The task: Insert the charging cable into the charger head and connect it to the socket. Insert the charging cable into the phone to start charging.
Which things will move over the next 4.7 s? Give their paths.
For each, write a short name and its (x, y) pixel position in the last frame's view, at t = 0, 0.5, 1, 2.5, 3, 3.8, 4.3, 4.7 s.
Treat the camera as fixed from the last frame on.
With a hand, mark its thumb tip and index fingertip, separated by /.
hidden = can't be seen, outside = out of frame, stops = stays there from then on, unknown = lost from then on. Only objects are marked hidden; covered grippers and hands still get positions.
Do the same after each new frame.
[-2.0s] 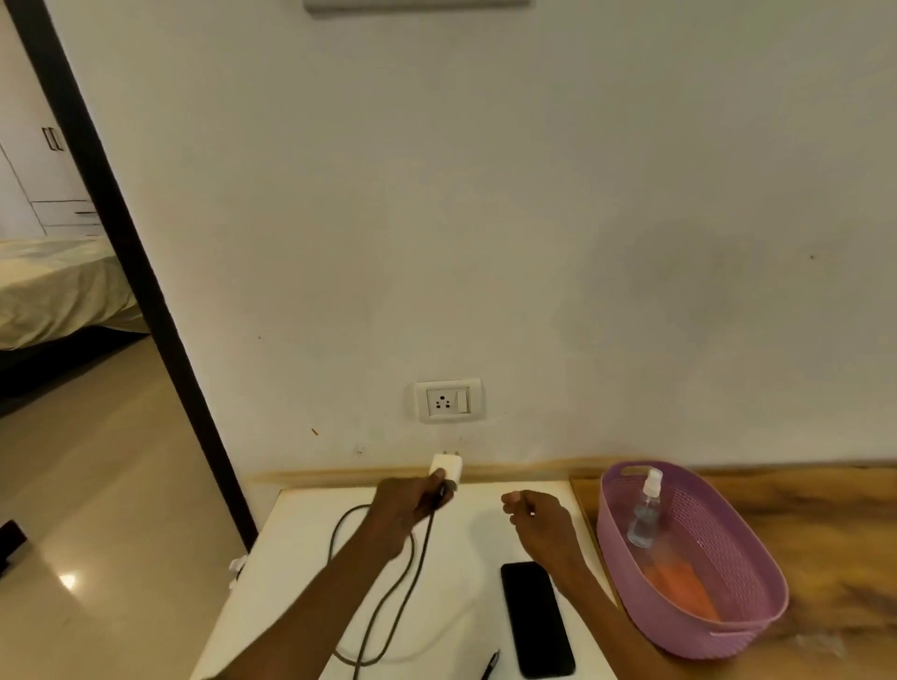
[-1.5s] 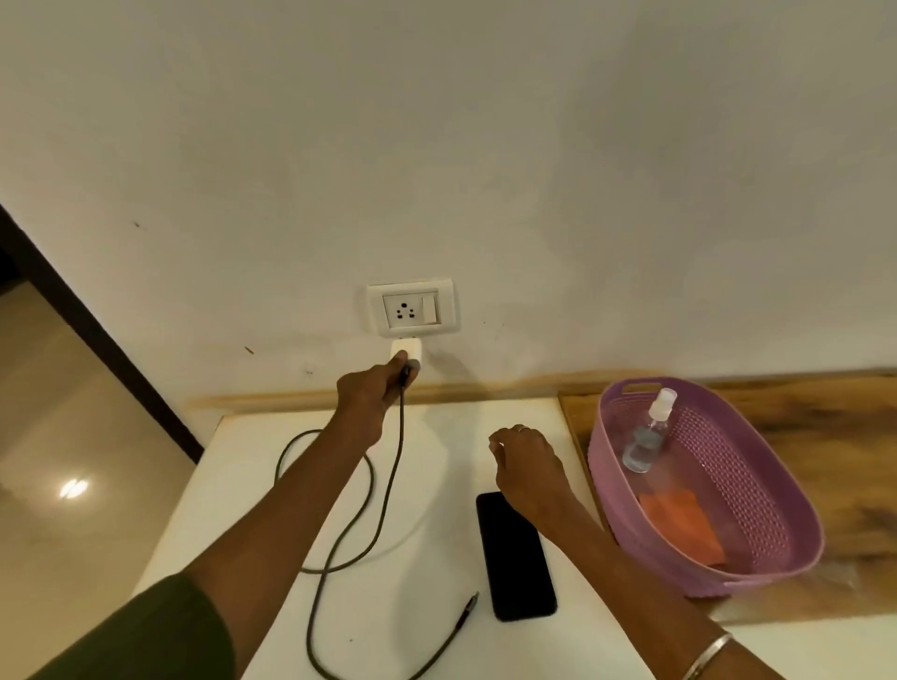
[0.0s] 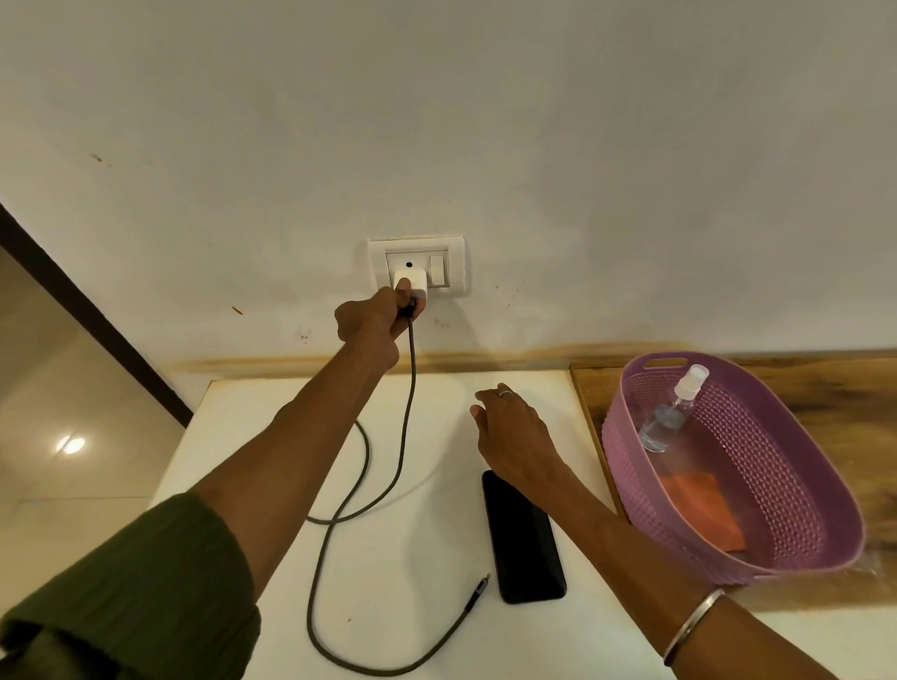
dark charging cable: (381, 498) (365, 504) (365, 504) (296, 535) (276, 597) (270, 656) (282, 645) (283, 648)
black smartphone: (524, 537) (524, 537) (515, 537) (492, 485) (480, 423) (485, 451) (485, 455) (474, 474)
left hand: (411, 298)/(399, 303) (390, 314)/(393, 331) (452, 591)/(421, 589) (393, 515)/(406, 512) (445, 552)/(448, 544) (448, 553)/(448, 550) (449, 545)/(405, 499) (454, 563)/(411, 514)
right hand: (479, 406)/(480, 399) (495, 418)/(495, 407) (495, 522)/(530, 480) (496, 475)/(477, 451) (538, 396)/(455, 383) (534, 419)/(461, 400) (532, 425)/(456, 408) (519, 441)/(444, 428)

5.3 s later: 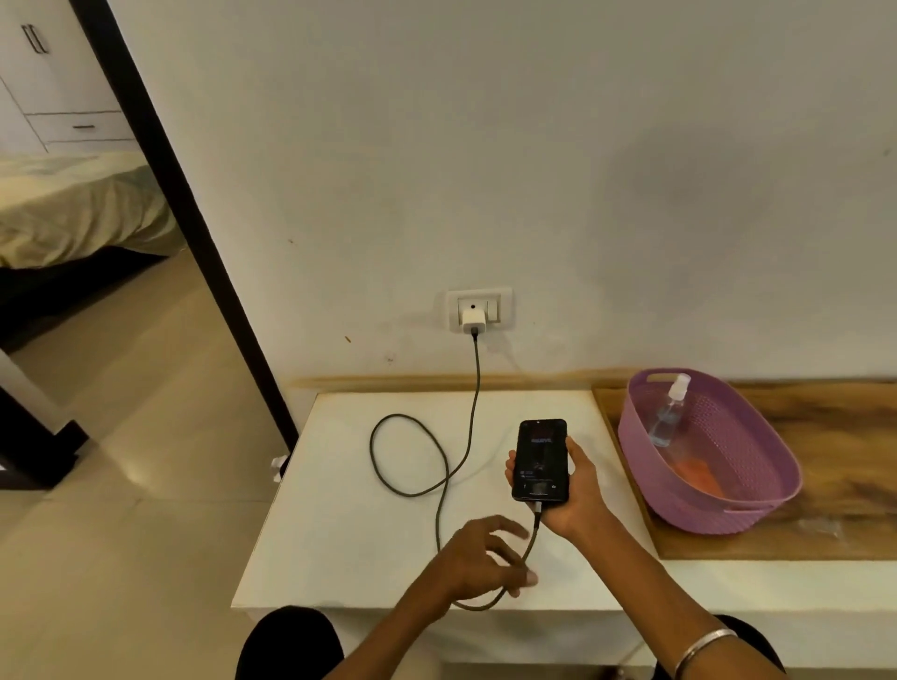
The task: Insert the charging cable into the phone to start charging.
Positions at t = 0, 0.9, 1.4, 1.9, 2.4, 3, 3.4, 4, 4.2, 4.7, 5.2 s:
dark charging cable: (446, 480) (450, 471) (454, 466) (471, 448) (460, 446) stops
black smartphone: (541, 461) (531, 473) (529, 477) stops
left hand: (530, 586)/(522, 548) (437, 508)/(438, 501) (441, 506)/(444, 498) (464, 461)/(461, 447) (466, 441)/(458, 417) (461, 405)/(455, 389) (455, 412)/(454, 400) (459, 396)/(454, 384) (456, 415)/(451, 401) (433, 494)/(430, 468) (430, 489)/(439, 484)
right hand: (558, 440)/(520, 448) (521, 463)/(544, 470) (506, 496)/(556, 468) (506, 492)/(552, 463) (532, 419)/(550, 385) (509, 367)/(502, 316) (503, 363)/(495, 313) (513, 381)/(509, 329) (531, 400)/(531, 352) (554, 510)/(565, 491) (527, 529)/(558, 511)

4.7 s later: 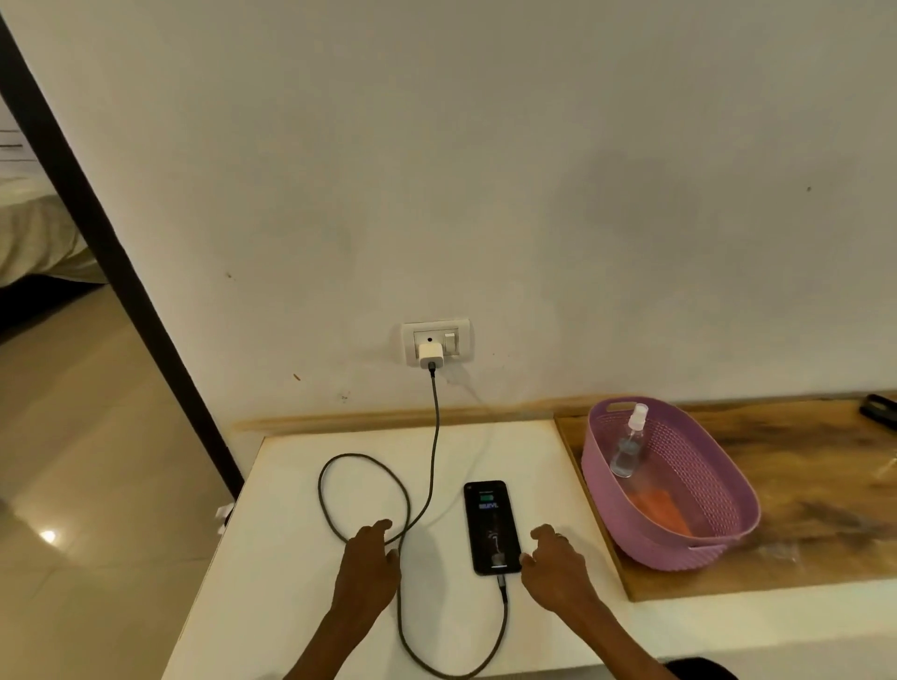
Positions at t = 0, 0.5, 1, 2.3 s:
dark charging cable: (404, 533) (404, 533) (453, 500) (450, 499)
black smartphone: (492, 527) (492, 527) (494, 525) (479, 476)
left hand: (391, 549)/(387, 519) (387, 543)/(397, 536) (429, 419)/(443, 426) (411, 533)/(421, 509)
right hand: (520, 557)/(531, 533) (492, 581)/(524, 557) (495, 582)/(520, 550) (484, 519)/(498, 495)

